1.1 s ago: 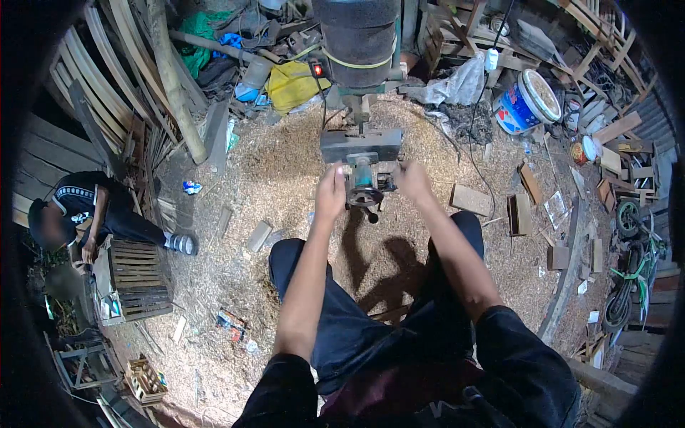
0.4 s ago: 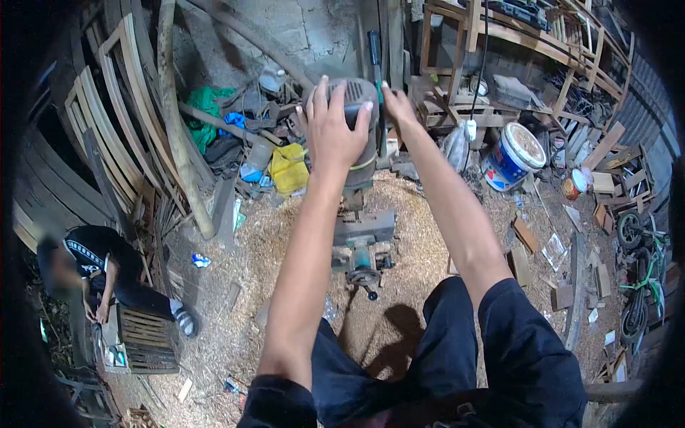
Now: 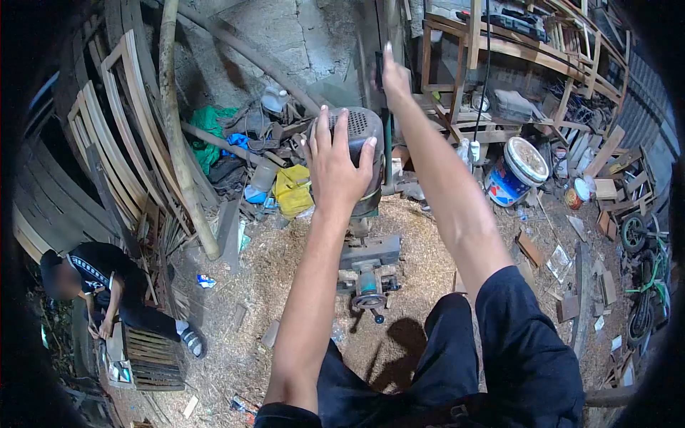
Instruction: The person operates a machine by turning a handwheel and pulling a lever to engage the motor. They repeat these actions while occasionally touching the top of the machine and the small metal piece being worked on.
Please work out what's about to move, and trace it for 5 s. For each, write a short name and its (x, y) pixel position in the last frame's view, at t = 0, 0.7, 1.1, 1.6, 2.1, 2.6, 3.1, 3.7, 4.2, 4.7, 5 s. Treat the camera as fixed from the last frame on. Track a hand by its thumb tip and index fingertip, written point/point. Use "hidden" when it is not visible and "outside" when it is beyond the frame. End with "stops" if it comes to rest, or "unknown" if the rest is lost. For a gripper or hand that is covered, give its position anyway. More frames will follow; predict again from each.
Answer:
green lever with black grip: (385, 96) (400, 149) (400, 167) (402, 180) (405, 192) (413, 219) (408, 179) (386, 144) stops
left hand: (368, 141)/(343, 112) (368, 164)/(342, 132) (370, 211)/(338, 168) (372, 220)/(342, 172) (374, 222)/(342, 173) (381, 224)/(346, 177) (373, 223)/(343, 172) (373, 211)/(340, 164) (364, 324)/(352, 298) stops
right hand: (384, 50)/(372, 75) (392, 94)/(397, 115) (394, 103)/(394, 124) (401, 126)/(404, 152) (405, 155)/(411, 179) (417, 209)/(419, 224) (421, 147)/(405, 158) (402, 169)/(399, 161) (374, 319)/(382, 317) stops

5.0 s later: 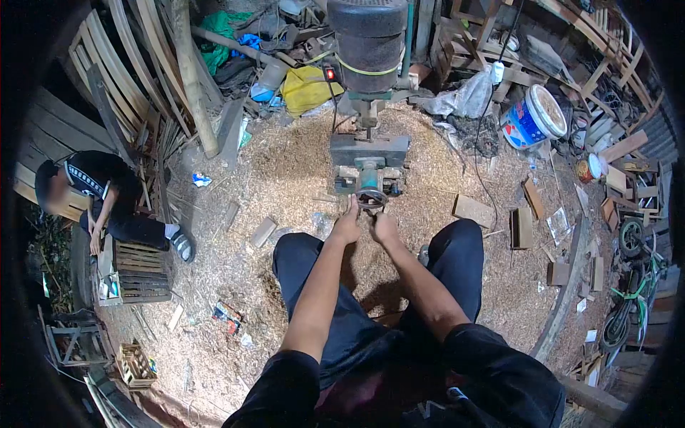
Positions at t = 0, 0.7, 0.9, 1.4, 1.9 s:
green lever with black grip: (409, 30) (409, 30) (409, 30) (410, 11) outside
left hand: (354, 224)/(351, 193) (357, 213)/(355, 190) (350, 165)/(349, 152) (396, 23)/outside (395, 23)/outside
right hand: (372, 220)/(378, 221) (388, 203)/(392, 202) (403, 155)/(405, 154) (417, 11)/(421, 19) outside

